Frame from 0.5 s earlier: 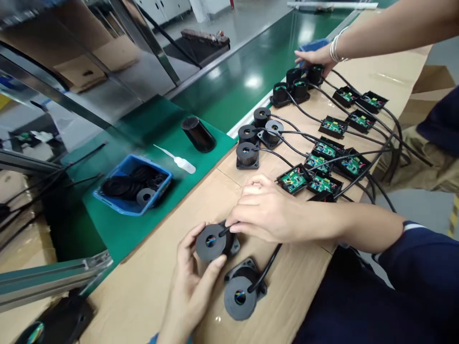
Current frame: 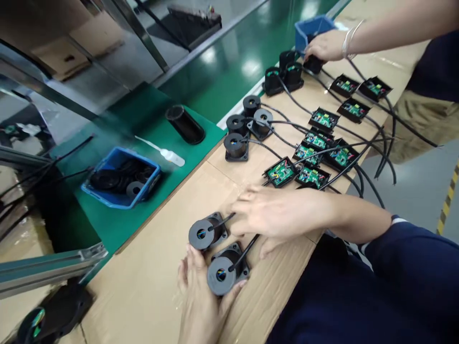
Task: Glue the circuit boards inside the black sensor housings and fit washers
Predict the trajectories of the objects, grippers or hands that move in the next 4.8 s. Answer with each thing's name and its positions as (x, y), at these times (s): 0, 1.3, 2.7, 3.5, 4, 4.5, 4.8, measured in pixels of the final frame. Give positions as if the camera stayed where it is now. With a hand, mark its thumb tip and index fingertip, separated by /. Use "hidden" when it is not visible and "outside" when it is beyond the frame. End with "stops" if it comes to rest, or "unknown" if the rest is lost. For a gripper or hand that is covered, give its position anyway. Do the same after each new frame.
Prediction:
black capped sensor housing with cable: (206, 234) (250, 123) (248, 118) stops
black capped sensor housing with cable: (225, 273) (251, 141) (251, 137) stops
black sensor housing with circuit board and cable: hidden hidden outside (36, 332) (143, 259) (173, 228) (168, 236)
black sensor housing with circuit board and cable: hidden hidden outside (51, 316) (162, 242) (190, 189) (188, 192)
left hand: (238, 274)/(193, 247) (258, 153)/(251, 131) outside (62, 312)/(47, 302) (157, 249)/(149, 238) (143, 300)/(140, 298) outside
right hand: (257, 256)/(238, 233) (280, 124)/(280, 117) outside outside outside outside outside

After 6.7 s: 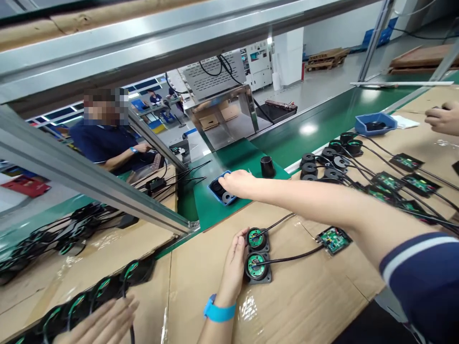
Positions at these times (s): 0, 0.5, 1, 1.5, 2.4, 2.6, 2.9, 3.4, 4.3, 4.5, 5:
black sensor housing with circuit board and cable: (257, 268) (257, 268) (257, 268) (257, 268) (263, 271) (263, 275) (262, 276) (265, 277) (268, 272) stops
black slotted washer cap: hidden hidden (221, 238) (228, 249) stops
black slotted washer cap: hidden hidden (220, 241) (227, 252) hidden hidden hidden hidden hidden hidden hidden
white glue bottle with long nozzle: (255, 183) (255, 183) (255, 183) (255, 183) (300, 204) (284, 202) (291, 211) (296, 241) (290, 254) stops
left hand: (241, 236)/(250, 229) (229, 236)/(237, 232) (222, 236)/(218, 226) (232, 254)/(230, 242) (273, 275)/(258, 259) (273, 279)/(259, 261) (271, 282)/(260, 258) (270, 284)/(260, 257) (270, 281)/(264, 254) stops
right hand: (226, 195)/(226, 187) (213, 191)/(215, 183) (228, 247)/(221, 236) (251, 182)/(255, 178) (299, 204)/(295, 204) (284, 199)/(287, 200) (281, 202)/(283, 211) (273, 249)/(288, 247) (270, 269)/(285, 255) (270, 269)/(285, 256) (269, 266)/(284, 256)

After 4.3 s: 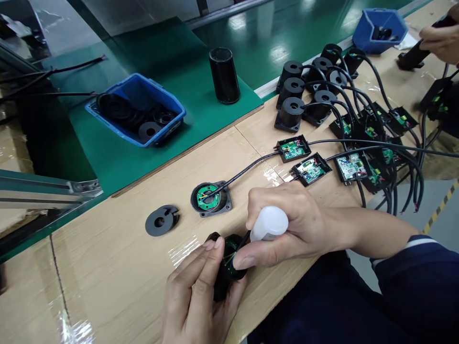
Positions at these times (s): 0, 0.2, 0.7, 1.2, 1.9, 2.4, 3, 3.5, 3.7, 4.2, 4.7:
black sensor housing with circuit board and cable: (229, 263) (230, 262) (229, 262) (229, 263) (231, 265) (231, 266) (241, 256) stops
black sensor housing with circuit board and cable: (210, 199) (210, 199) (210, 199) (210, 199) (210, 199) (210, 199) (210, 199) (207, 223) stops
white glue bottle with long nozzle: (268, 225) (268, 224) (267, 227) (266, 228) (266, 232) (267, 234) (270, 137) (262, 157) (259, 174) (256, 185) (254, 195)
left hand: (234, 256)/(221, 242) (234, 256)/(221, 242) (234, 255)/(223, 241) (233, 258)/(221, 240) (237, 261)/(228, 244) (242, 267)/(229, 241) (211, 227)/(180, 207) (215, 220)/(196, 207) (215, 222)/(198, 206) (221, 222)/(202, 204) (225, 226)/(202, 199)
right hand: (236, 271)/(264, 237) (234, 271)/(263, 238) (233, 267)/(262, 239) (229, 257)/(261, 235) (225, 269)/(258, 238) (224, 270)/(258, 237) (229, 129)/(270, 152) (222, 166)/(258, 172) (218, 197)/(251, 188) (210, 215)/(246, 200) (207, 219)/(244, 199)

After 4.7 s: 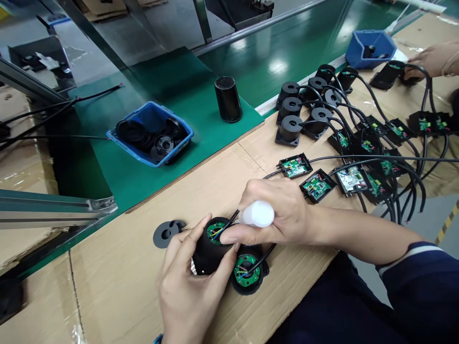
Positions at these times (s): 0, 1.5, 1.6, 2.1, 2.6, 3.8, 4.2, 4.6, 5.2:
black sensor housing with circuit board and cable: (214, 243) (225, 224) (225, 224) (225, 224) (225, 224) (225, 224) (225, 224) (225, 224) (227, 235)
black slotted washer cap: (169, 233) (169, 233) (168, 235) (209, 272) (229, 272) (248, 270) (248, 272) (249, 277) (249, 275)
white glue bottle with long nozzle: (257, 215) (213, 124) (212, 128) stops
left hand: (231, 242)/(210, 216) (153, 245)/(135, 228) (172, 242)/(154, 224) (210, 299)/(198, 248) (238, 287)/(217, 254) (255, 292)/(252, 258) (268, 298)/(252, 258) (227, 278)/(228, 250) (228, 249)/(227, 233)
right hand: (218, 242)/(248, 219) (209, 129)/(208, 119) (207, 130)/(207, 120) (264, 259)/(262, 242) (271, 263)/(273, 252) (271, 308)/(265, 276) (271, 300)/(276, 285) (269, 292)/(265, 279) (269, 277)/(276, 275)

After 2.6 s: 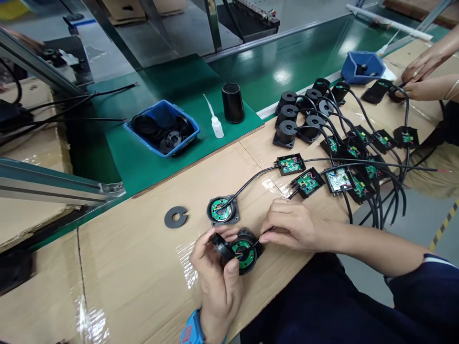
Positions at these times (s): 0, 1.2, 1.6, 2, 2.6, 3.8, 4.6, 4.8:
black sensor housing with circuit board and cable: (222, 210) (222, 210) (222, 210) (222, 210) (223, 221) stops
black slotted washer cap: (223, 248) (240, 252) stops
black slotted washer cap: (176, 217) (176, 217) (176, 217) (176, 217) (176, 217) (181, 213) (223, 223) (223, 226)
left hand: (230, 259)/(214, 230) (244, 270)/(244, 240) (256, 276)/(244, 239) (221, 254)/(224, 229) (223, 232)/(223, 217) (184, 216)/(183, 197) (226, 231)/(222, 205) (224, 235)/(224, 213)
right hand: (260, 242)/(262, 235) (257, 279)/(254, 254) (257, 271)/(264, 263) (256, 267)/(254, 258) (257, 254)/(264, 254) (261, 256)/(266, 255) (260, 252)/(263, 256) (253, 259)/(259, 252)

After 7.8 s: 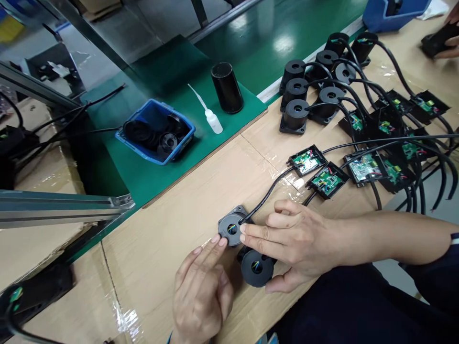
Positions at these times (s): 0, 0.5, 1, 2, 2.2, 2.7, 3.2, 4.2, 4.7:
black sensor housing with circuit board and cable: (257, 266) (257, 266) (258, 268) (257, 263) (257, 262) (251, 263) (251, 250) (257, 261) (257, 261)
left hand: (219, 270)/(231, 268) (231, 266)/(236, 259) (261, 271)/(269, 266) (259, 266)/(266, 268) (260, 266)/(267, 262) (259, 267)/(268, 265) (262, 270)/(266, 261) (240, 239)/(235, 236) (234, 236)/(240, 229)
right hand: (262, 291)/(244, 236) (262, 292)/(242, 236) (262, 284)/(246, 239) (263, 266)/(248, 238) (263, 266)/(248, 237) (261, 263)/(245, 237) (265, 257)/(259, 251) (262, 210)/(256, 206) (258, 205)/(253, 215)

